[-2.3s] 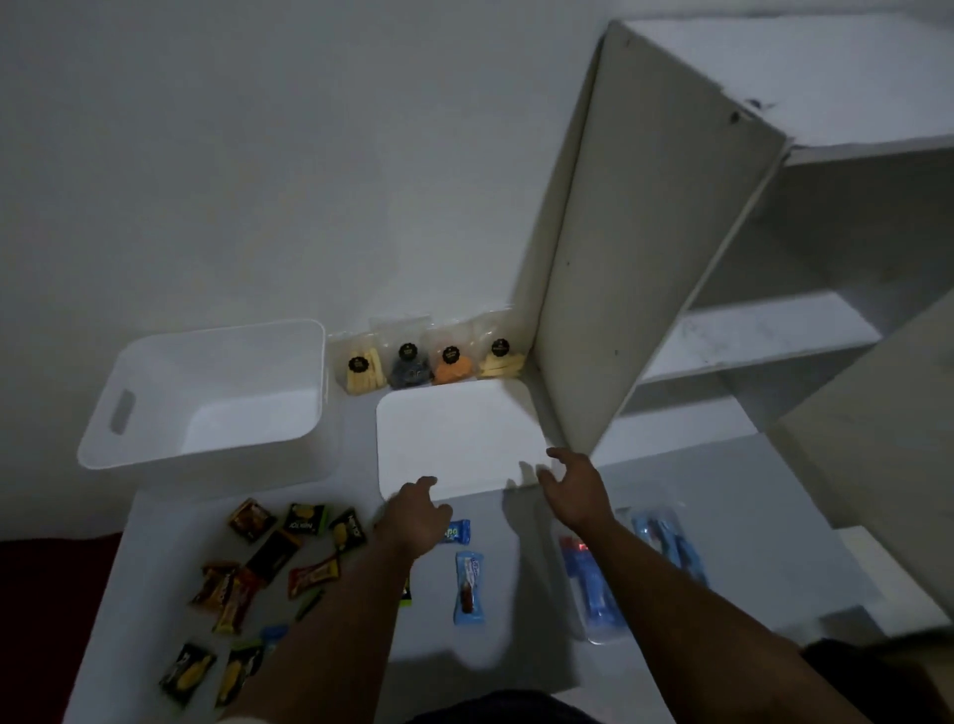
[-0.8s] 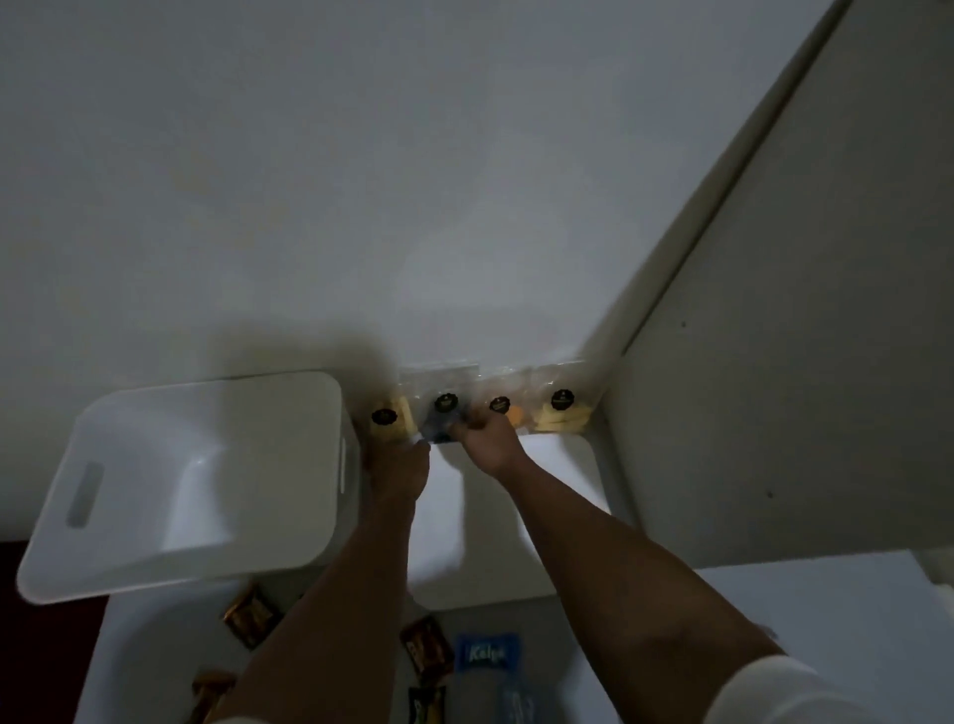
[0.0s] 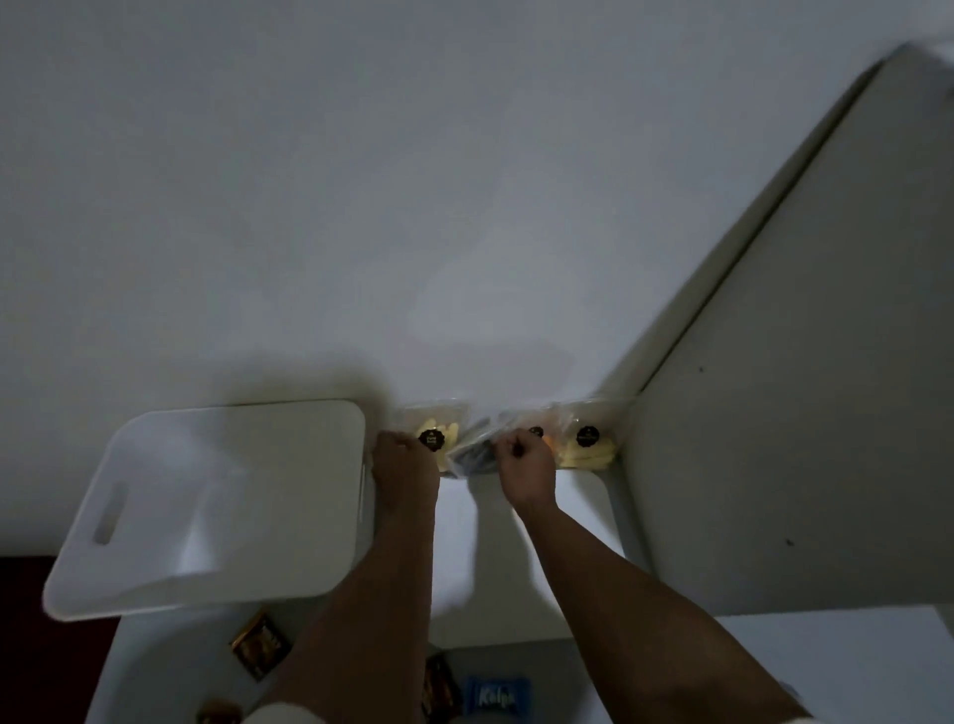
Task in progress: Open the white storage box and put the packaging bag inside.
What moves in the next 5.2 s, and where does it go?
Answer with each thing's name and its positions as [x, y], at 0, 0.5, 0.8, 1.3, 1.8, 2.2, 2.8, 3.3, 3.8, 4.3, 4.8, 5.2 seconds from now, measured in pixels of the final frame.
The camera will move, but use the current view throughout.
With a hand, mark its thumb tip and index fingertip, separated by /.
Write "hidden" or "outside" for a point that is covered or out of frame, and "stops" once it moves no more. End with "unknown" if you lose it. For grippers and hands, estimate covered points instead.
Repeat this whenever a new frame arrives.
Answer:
clear bag of yellow snack sticks: [432, 440] [398, 443] [254, 454] [205, 460] [208, 465] stops
clear bag of dark snacks: [475, 448] [504, 443] [364, 428] [258, 461] [254, 469] [263, 470] stops
clear bag of orange snacks: [537, 430] [537, 430] [537, 430] [537, 430] [537, 430] [537, 430] [537, 430] [532, 441] [504, 428] [251, 434] [270, 494] [267, 499]
clear bag of pale yellow snacks: [587, 439] [587, 439] [587, 439] [587, 439] [587, 439] [587, 439] [587, 439] [577, 437] [562, 430] [303, 408] [294, 473] [311, 492]
left hand: [397, 443]/[403, 449] [349, 441]/[352, 450] [180, 456]/[192, 465] [146, 462]/[163, 467] [187, 468]/[162, 467] [167, 456]/[179, 451] [464, 462]/[456, 446] [516, 448]/[508, 440] [473, 414]/[484, 418] [197, 435]/[209, 428] [227, 477]/[238, 484] [230, 481]/[233, 484]
right hand: [502, 446]/[502, 461] [532, 434]/[527, 438] [402, 409]/[393, 404] [290, 453]/[278, 446] [264, 458]/[278, 460] [274, 455]/[267, 450] [595, 469]/[608, 461] [592, 424]/[613, 425] [596, 421]/[598, 435] [323, 391]/[332, 376] [326, 447]/[324, 452] [312, 486]/[346, 477]

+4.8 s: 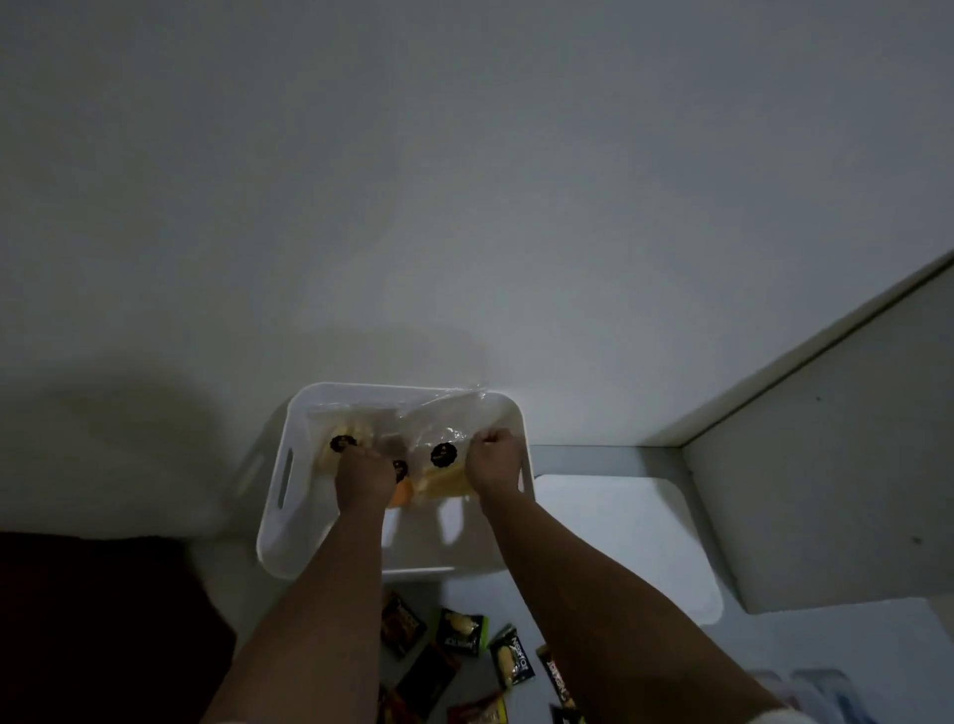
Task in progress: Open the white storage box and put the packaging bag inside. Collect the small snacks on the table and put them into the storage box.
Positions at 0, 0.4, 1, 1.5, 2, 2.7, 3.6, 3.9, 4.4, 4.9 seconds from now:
clear bag of pale yellow snacks: [444, 457] [444, 477] [481, 497] [481, 497] [481, 497] [481, 497] [481, 497] [481, 497] hidden hidden
clear tub of light blue snacks: [835, 697] [835, 697] [835, 697] [835, 697] outside [802, 705] [767, 674] [684, 553] [478, 476] [467, 487]
clear tub of blue and red snacks: [764, 719] [764, 719] [764, 719] [764, 719] [764, 719] outside outside [678, 609] [474, 533] [462, 533]
left hand: [372, 455]/[373, 463] [378, 459]/[371, 462] [484, 446]/[475, 445] [750, 630]/[724, 629] outside outside outside [742, 605]/[698, 622] [469, 463]/[450, 500] [451, 493]/[436, 510]
right hand: [485, 434]/[477, 438] [459, 470]/[479, 466] [563, 484]/[553, 464] [835, 673]/[814, 654] outside outside [859, 720]/[829, 680] [772, 586]/[744, 525] [534, 493]/[523, 452] [463, 503]/[485, 483]

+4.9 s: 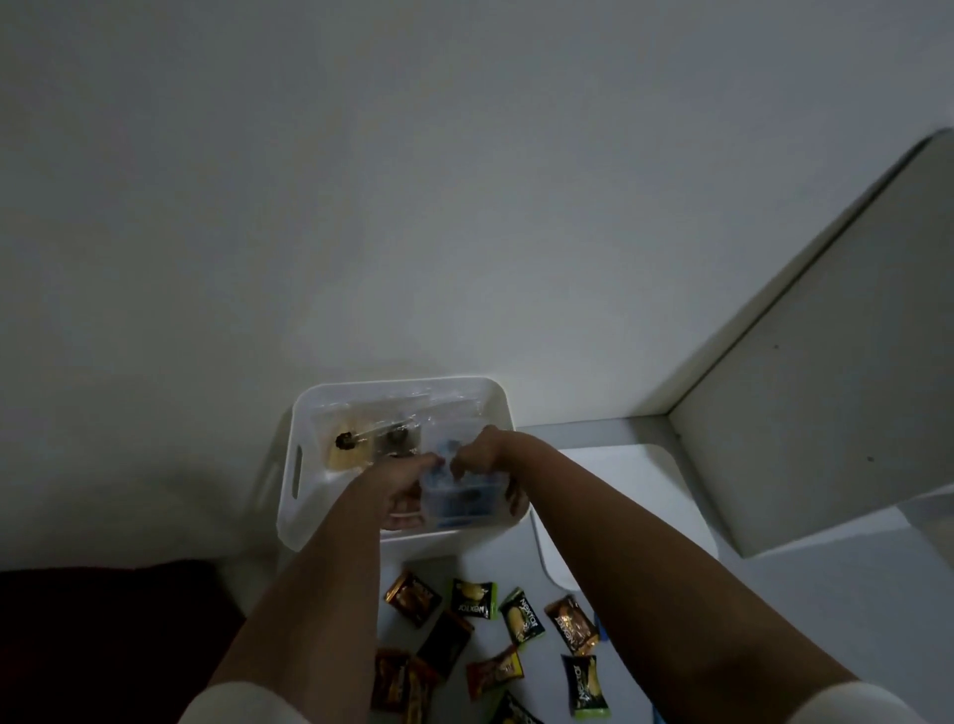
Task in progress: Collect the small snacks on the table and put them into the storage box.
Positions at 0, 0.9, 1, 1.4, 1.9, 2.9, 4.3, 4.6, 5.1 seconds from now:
bunch of blue, green and brown snack packets: [401, 687] [401, 687] [401, 687] [401, 687] outside outside outside [460, 718] outside
bunch of black and blue snack packets: [584, 685] [584, 685] [584, 685] [584, 685] [584, 685] [559, 702] [540, 702] [542, 705] [592, 673]
left hand: [446, 466]/[435, 485] [444, 491]/[433, 501] [451, 484]/[430, 480] [459, 476]/[452, 483] outside/[375, 712] outside/[453, 697] outside/[481, 715] outside/[491, 712] outside
right hand: [457, 473]/[477, 457] [441, 501]/[473, 445] [447, 487]/[475, 456] [593, 496]/[583, 486] [653, 678]/[681, 623] outside/[550, 678] outside/[535, 702] [536, 723]/[531, 697] [580, 693]/[575, 663]

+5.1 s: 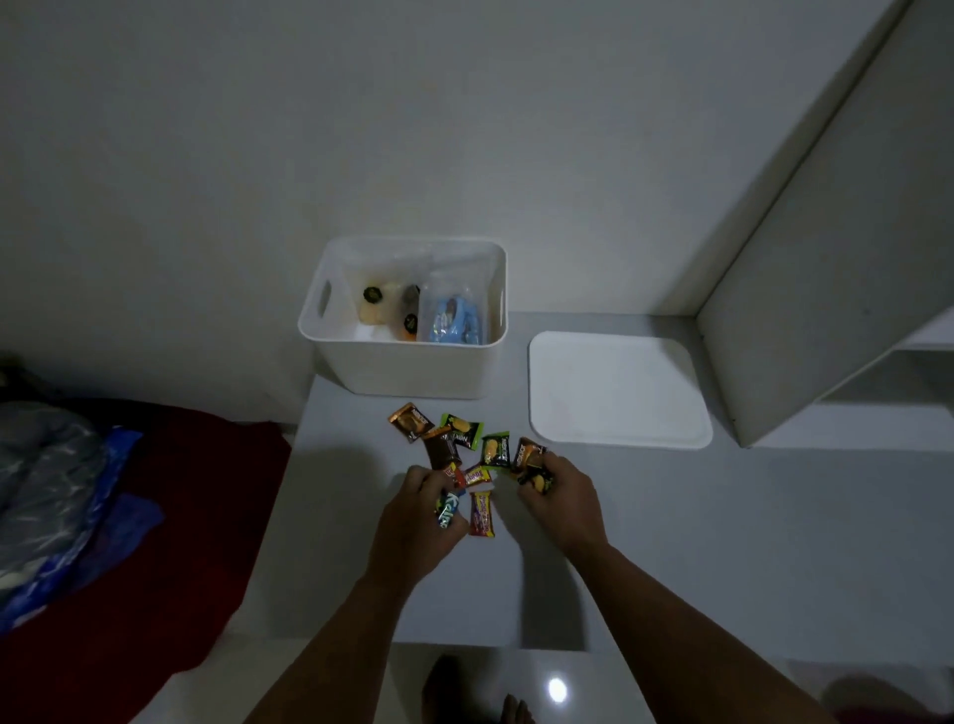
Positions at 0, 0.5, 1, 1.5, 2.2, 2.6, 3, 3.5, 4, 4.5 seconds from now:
bunch of blue, green and brown snack packets: [441, 508] [372, 305] [370, 322] [381, 336] stops
bunch of black and blue snack packets: [538, 478] [441, 283] [388, 288] [384, 329] hidden hidden hidden hidden hidden hidden
bunch of brown and green snack packets: [438, 433] [438, 433] [438, 433] [438, 433] [441, 437] [440, 452] [444, 458] [440, 460] [443, 477] [443, 450]
bunch of red, black and brown snack packets: [490, 469] [490, 469] [490, 469] [490, 469] [488, 473] [487, 479] [481, 480] [484, 475] [487, 483] [530, 442]
left hand: [457, 523]/[450, 497] [399, 300]/[381, 302] [373, 281]/[364, 302] [360, 261]/[363, 270] [451, 473]/[439, 417] [451, 457]/[447, 443] [447, 463]/[447, 444] [447, 459]/[432, 453] [449, 474]/[433, 468] [447, 456]/[433, 452]
right hand: [522, 487]/[524, 467] [430, 300]/[434, 298] [376, 292]/[383, 297] [417, 257]/[411, 258] [467, 497]/[505, 434] [467, 484]/[482, 462] [466, 486]/[474, 473] [480, 479]/[491, 466] [475, 485]/[488, 466] [508, 445]/[542, 448]

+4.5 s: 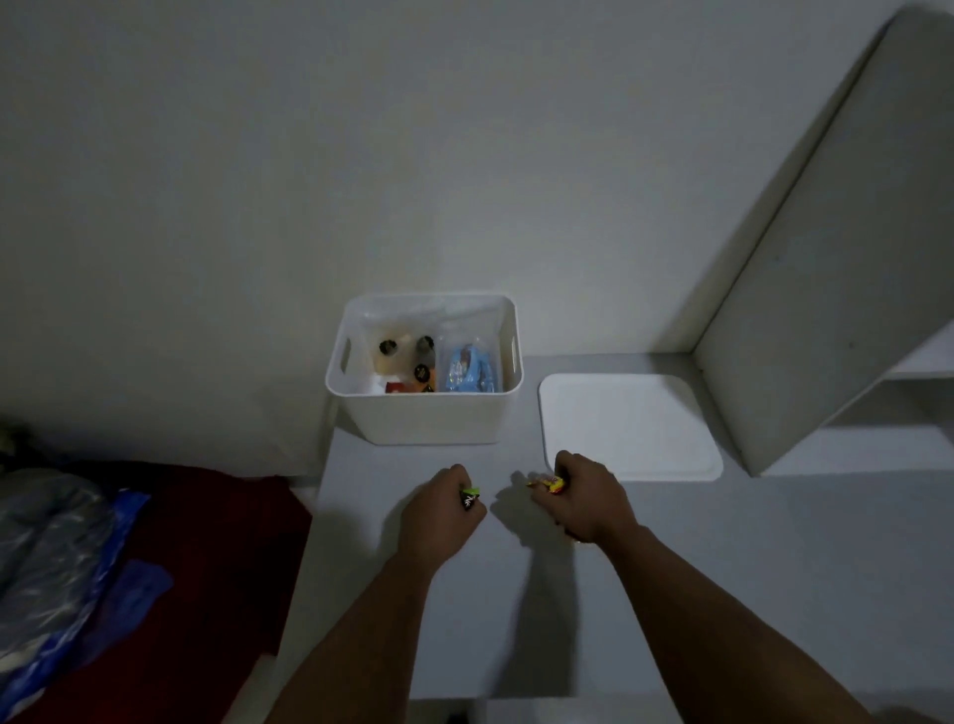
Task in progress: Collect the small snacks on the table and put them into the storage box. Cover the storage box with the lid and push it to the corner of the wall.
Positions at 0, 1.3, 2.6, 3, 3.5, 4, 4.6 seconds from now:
white plastic lid: [629, 427] [629, 427] [635, 434] [657, 401] [606, 332] [432, 333] [423, 341]
bunch of brown and green snack packets: [468, 497] [379, 395] [379, 395] [379, 395] [379, 395] hidden hidden
bunch of red, black and brown snack packets: [550, 484] [404, 394] [404, 394] [404, 394] [404, 394] hidden hidden
left hand: [477, 503]/[463, 500] [500, 293]/[485, 317] [582, 417]/[551, 424] [600, 384]/[587, 379] [530, 302]/[519, 298] [354, 325]/[341, 326] [341, 346]/[333, 337]
right hand: [534, 488]/[567, 490] [536, 315]/[536, 322] [703, 430]/[707, 439] [735, 413]/[741, 422] [702, 366]/[699, 366] [523, 344]/[525, 333] [511, 346]/[511, 335]

